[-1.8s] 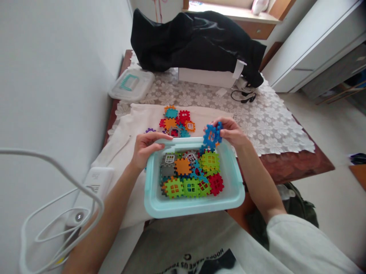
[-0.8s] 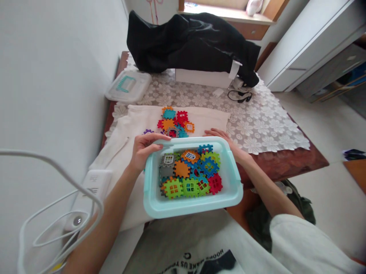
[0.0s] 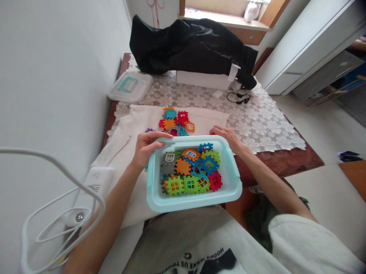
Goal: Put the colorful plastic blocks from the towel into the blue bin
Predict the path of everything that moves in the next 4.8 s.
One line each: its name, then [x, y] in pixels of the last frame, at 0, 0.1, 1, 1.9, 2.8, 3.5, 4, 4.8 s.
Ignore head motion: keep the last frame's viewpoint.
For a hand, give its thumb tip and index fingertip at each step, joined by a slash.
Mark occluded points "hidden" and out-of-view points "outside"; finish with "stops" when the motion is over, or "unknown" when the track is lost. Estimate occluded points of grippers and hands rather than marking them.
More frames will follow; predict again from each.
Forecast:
bunch of red, orange and yellow blocks: [184, 119] [184, 119] [184, 119] [185, 121] [190, 120] [193, 120] [194, 121] [191, 161]
right hand: [211, 138]/[211, 138] [207, 134]/[206, 132] [215, 149]/[213, 150] [184, 131]/[182, 124] [186, 123]/[186, 120] [189, 123]/[190, 118] [189, 124]/[191, 116] [188, 186]/[173, 167]

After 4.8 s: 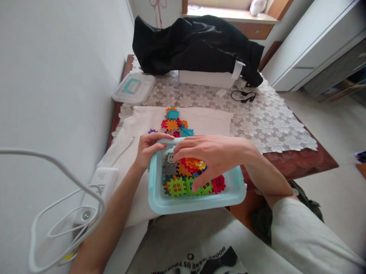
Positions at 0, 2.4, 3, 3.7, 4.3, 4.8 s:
bunch of red, orange and yellow blocks: [192, 164] [183, 168] stops
solid orange square block: [172, 125] [188, 126] [196, 116] [182, 186] stops
orange frame block: hidden hidden hidden hidden [208, 122] [221, 182]
right hand: [189, 189]/[174, 169] [188, 134]/[184, 124] [200, 124]/[188, 119] [185, 123]/[189, 125] [195, 107]/[200, 120] [189, 119]/[197, 127]

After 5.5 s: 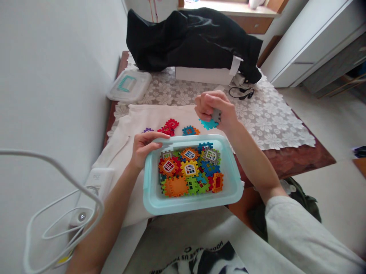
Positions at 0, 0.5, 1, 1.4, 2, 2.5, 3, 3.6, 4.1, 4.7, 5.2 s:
teal square block: [209, 123] [191, 145] stops
gray square block: [217, 116] [214, 118] [198, 112] [191, 156] stops
bunch of red, purple and blue blocks: [169, 127] [169, 127] [169, 127] [169, 127] [171, 129] [174, 132] [175, 127] [174, 131] [176, 131] [180, 129] [181, 127]
right hand: [204, 94]/[209, 112] [201, 102]/[206, 117] [185, 119]/[192, 122] [220, 108]/[182, 119] [176, 138]/[167, 124] [178, 139]/[165, 133] [187, 140]/[173, 125] [174, 141]/[167, 128] [174, 138]/[168, 127] [175, 133]/[173, 126] [175, 132]/[175, 125]

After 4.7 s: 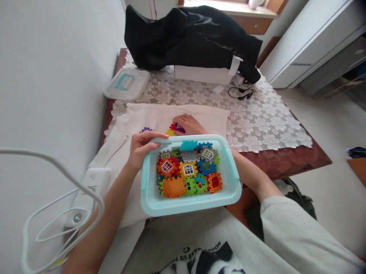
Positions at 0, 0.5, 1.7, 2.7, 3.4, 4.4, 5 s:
solid yellow square block: [171, 132] [174, 131] [199, 142] [190, 165] [186, 157] [173, 175] [173, 175]
bunch of red, purple and blue blocks: [178, 129] [180, 127] [207, 125] [193, 147] [190, 149] [192, 145] [205, 145]
right hand: [174, 132]/[171, 126] [173, 131]/[174, 124] [194, 142]/[197, 136] [181, 164]/[186, 159] [181, 160]/[187, 156] [181, 162]/[188, 154] [212, 150]/[200, 146]

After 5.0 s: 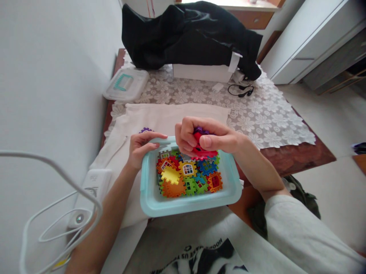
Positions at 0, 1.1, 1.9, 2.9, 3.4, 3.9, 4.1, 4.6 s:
light blue plastic bin: [190, 175] [190, 175] [193, 197] [178, 201] [181, 202] [183, 206] stops
bunch of red, purple and blue blocks: [203, 145] [191, 161] [188, 195] stops
bunch of orange, gray and blue blocks: hidden hidden [190, 139] [179, 150] [174, 152] [169, 154] [168, 154] [169, 161]
purple block with white window: [145, 130] [145, 130] [145, 130] [145, 130] [145, 130] [155, 136] stops
left hand: [158, 144]/[164, 139] [159, 144]/[165, 138] [162, 165]/[171, 160] [139, 192]/[147, 187] [138, 195]/[142, 188] [139, 193]/[143, 188] stops
right hand: [209, 151]/[198, 146] [178, 186]/[185, 175] [184, 121]/[178, 119] [174, 156]/[171, 147] [156, 157]/[151, 147] [159, 160]/[160, 150] [157, 156]/[158, 153] [159, 165]/[153, 158]

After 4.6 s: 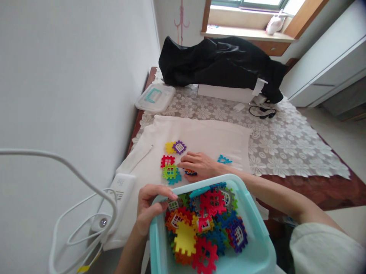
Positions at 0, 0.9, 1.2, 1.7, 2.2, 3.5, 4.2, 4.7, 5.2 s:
light blue plastic bin: [210, 228] [211, 226] [211, 226] [209, 208] [209, 193] [209, 190] stops
bunch of orange, gray and blue blocks: [190, 173] hidden hidden hidden hidden hidden [225, 144] [241, 140] [240, 160]
purple block with white window: [180, 147] [184, 137] [198, 131] [211, 127] stops
solid yellow square block: [170, 147] [172, 139] [187, 134] [200, 131] stops
bunch of green, teal, red and purple blocks: [170, 170] [174, 160] [195, 149] [209, 143] [213, 141] [213, 141] [213, 141] [213, 141] hidden
left hand: [165, 202]/[169, 198] [164, 203]/[169, 198] [163, 203]/[167, 197] [172, 169]/[172, 168] [186, 152]/[186, 151] stops
right hand: [182, 176]/[176, 168] [171, 168]/[166, 157] [193, 155]/[186, 147] [211, 159]/[202, 149] [215, 160]/[212, 158] [211, 153]/[206, 149] [217, 143]/[217, 146] [240, 121]/[241, 131] [231, 172]/[219, 161]

